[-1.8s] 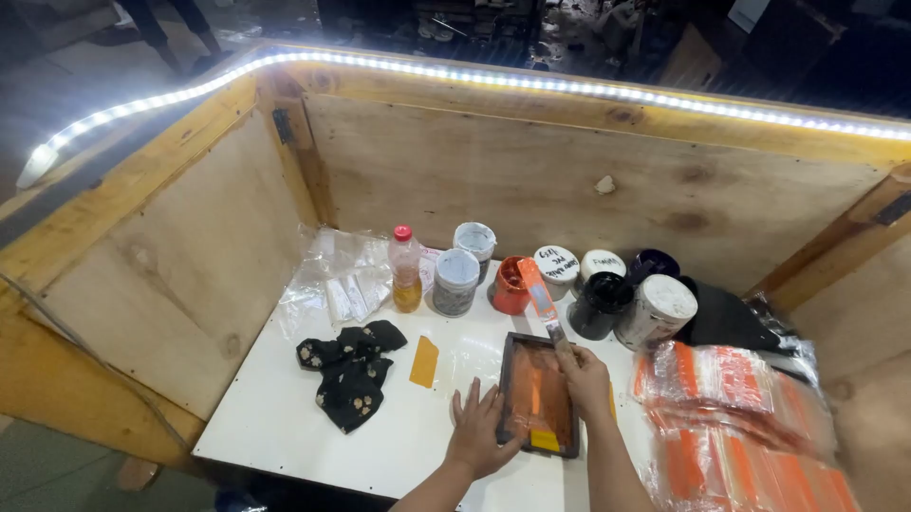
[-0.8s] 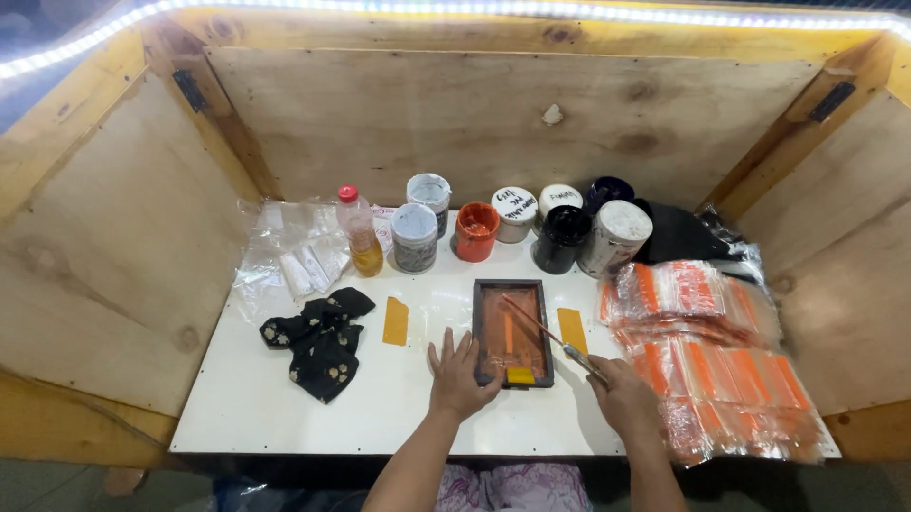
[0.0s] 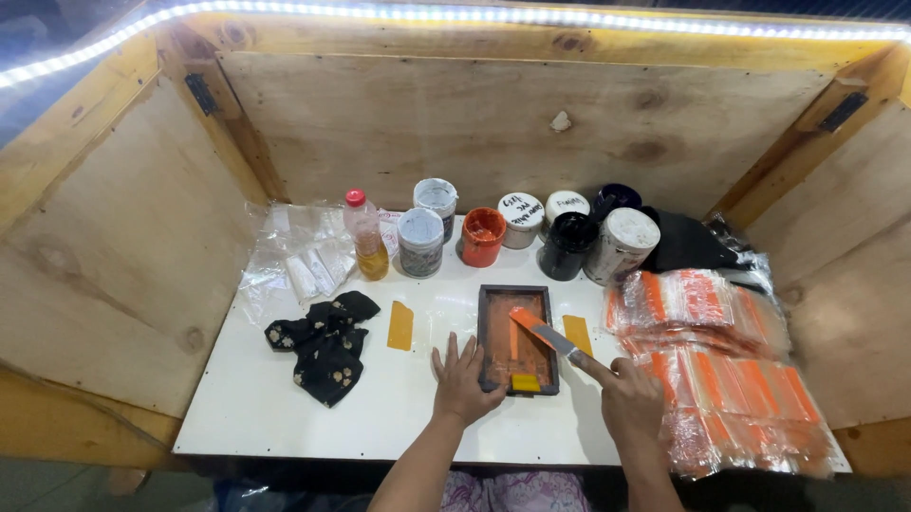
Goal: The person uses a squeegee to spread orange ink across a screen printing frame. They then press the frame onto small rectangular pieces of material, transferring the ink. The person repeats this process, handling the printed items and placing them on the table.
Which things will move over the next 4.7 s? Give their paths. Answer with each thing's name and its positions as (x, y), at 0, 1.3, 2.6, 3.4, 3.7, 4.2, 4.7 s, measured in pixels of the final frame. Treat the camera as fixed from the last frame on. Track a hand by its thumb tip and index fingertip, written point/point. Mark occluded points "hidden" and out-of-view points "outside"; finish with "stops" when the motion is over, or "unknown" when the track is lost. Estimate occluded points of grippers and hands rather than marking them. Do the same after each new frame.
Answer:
ink-stained palette knife: (561, 343) (565, 337) (536, 274) (514, 239) stops
left hand: (506, 387)/(481, 348) (507, 384)/(481, 347) (507, 387)/(480, 347) (507, 386)/(481, 347) (506, 384)/(483, 342) (505, 385)/(483, 347) (461, 377)/(442, 345)
right hand: (608, 373)/(581, 353) (608, 358)/(584, 343) (567, 315)/(558, 302) (569, 270)/(560, 270) (601, 317)/(603, 314) (568, 326)/(572, 324) (439, 346)/(429, 341)

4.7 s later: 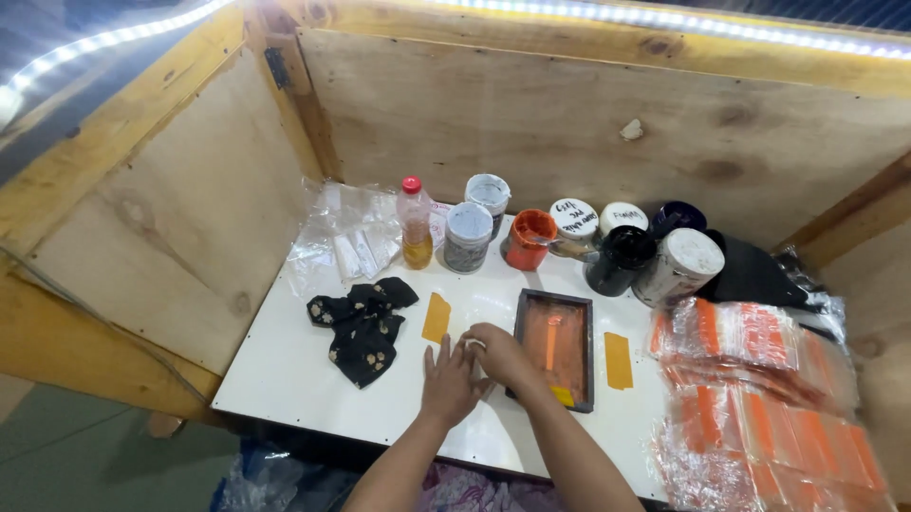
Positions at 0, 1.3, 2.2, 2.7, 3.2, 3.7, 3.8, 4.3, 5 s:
small yellow squeegee: (562, 395) (553, 390) (554, 362) (558, 362) (559, 358) (562, 337) (563, 333) (572, 320) (573, 308)
left hand: (490, 378)/(475, 343) (527, 375)/(526, 351) (524, 376)/(524, 349) (524, 376)/(524, 348) (522, 375)/(524, 348) stops
right hand: (472, 343)/(462, 337) (533, 399)/(539, 386) (556, 354)/(559, 365) (557, 354)/(565, 366) (563, 361)/(569, 369) (561, 340)/(567, 338) (569, 337)/(569, 336) (578, 321)/(577, 318) (576, 316)/(578, 311)

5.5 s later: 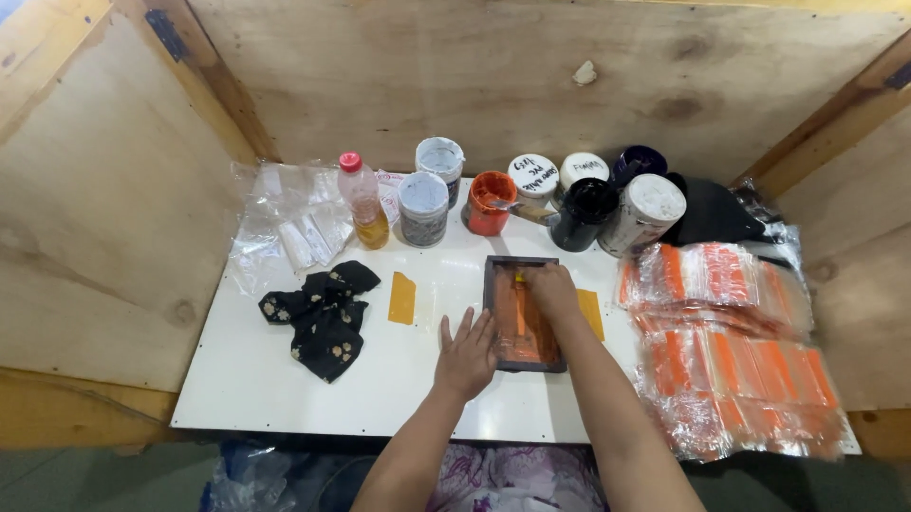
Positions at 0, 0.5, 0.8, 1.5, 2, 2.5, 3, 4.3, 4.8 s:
small yellow squeegee: (521, 277) (516, 294) (515, 314) (519, 331) (517, 348) (522, 338) (522, 350) stops
right hand: (529, 277)/(526, 280) (524, 298)/(523, 296) (521, 335)/(522, 326) (528, 332)/(526, 328) (532, 353)/(526, 351) (533, 343)/(528, 337) (539, 356)/(529, 344) stops

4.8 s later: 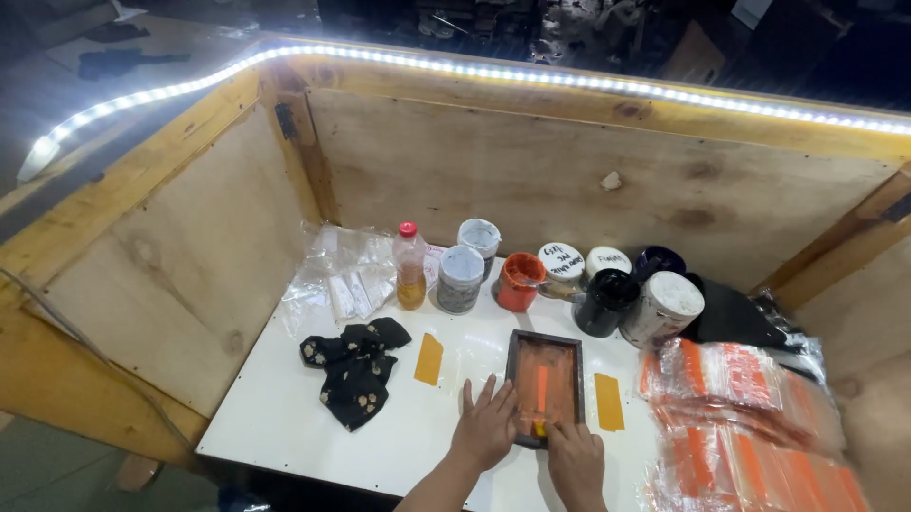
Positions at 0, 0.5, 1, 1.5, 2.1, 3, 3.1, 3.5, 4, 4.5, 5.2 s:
left hand: (513, 419)/(515, 391) (513, 419)/(514, 391) (512, 421)/(514, 392) (512, 420)/(515, 392) (505, 415)/(508, 383) (511, 416)/(509, 390) (511, 416)/(508, 390) (507, 413)/(504, 387) (495, 387)/(488, 381) (508, 391)/(490, 379) (501, 395)/(491, 381)
right hand: (555, 440)/(547, 425) (553, 439)/(546, 426) (558, 441)/(549, 425) (558, 437)/(553, 424) (540, 449)/(549, 428) (594, 441)/(592, 435) (597, 441)/(594, 435) (595, 441)/(594, 435) (609, 413)/(612, 407) (579, 405)/(595, 414) (577, 406)/(593, 414)

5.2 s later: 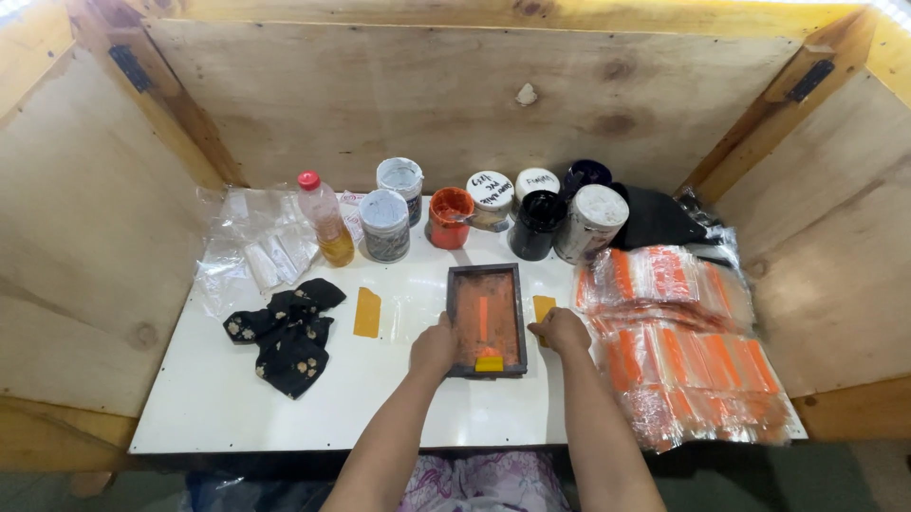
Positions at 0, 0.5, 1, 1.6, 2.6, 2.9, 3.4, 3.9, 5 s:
dark screen printing frame: (485, 320) (483, 316) (422, 318) (445, 325) (451, 325) stops
small yellow squeegee: (490, 364) (478, 362) (420, 366) (446, 371) (454, 370) (457, 369) (455, 368) (456, 363) (449, 351)
left hand: (453, 332)/(443, 321) (450, 329)/(442, 321) (389, 329)/(381, 319) (416, 335)/(404, 325) (417, 338)/(409, 321) (421, 335)/(411, 320) (421, 330)/(409, 317) (420, 335)/(417, 319) (415, 338)/(416, 311)
right hand: (529, 328)/(545, 333) (529, 333)/(543, 337) (531, 329)/(546, 338) (537, 328)/(548, 340) (543, 329)/(552, 342) (543, 329)/(552, 341) (541, 327)/(551, 339) (525, 324)/(532, 328) (449, 355)/(459, 358)

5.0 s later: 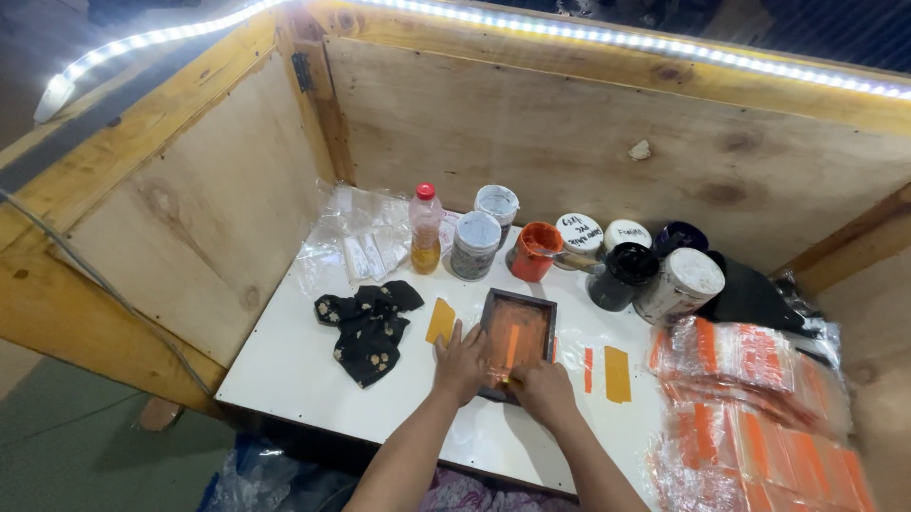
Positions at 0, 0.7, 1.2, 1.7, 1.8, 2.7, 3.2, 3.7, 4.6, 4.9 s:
small yellow squeegee: (511, 378) (525, 364) (514, 382) (531, 334) (526, 326) (516, 320) (509, 324) (505, 351) (509, 378) (505, 382)
right hand: (510, 382)/(519, 388) (531, 367)/(530, 364) (522, 385)/(519, 389) (535, 335)/(536, 331) (531, 328)/(531, 323) (520, 321)/(519, 318) (515, 331)/(514, 325) (511, 372)/(510, 362) (520, 382)/(517, 381) (519, 388)/(513, 384)

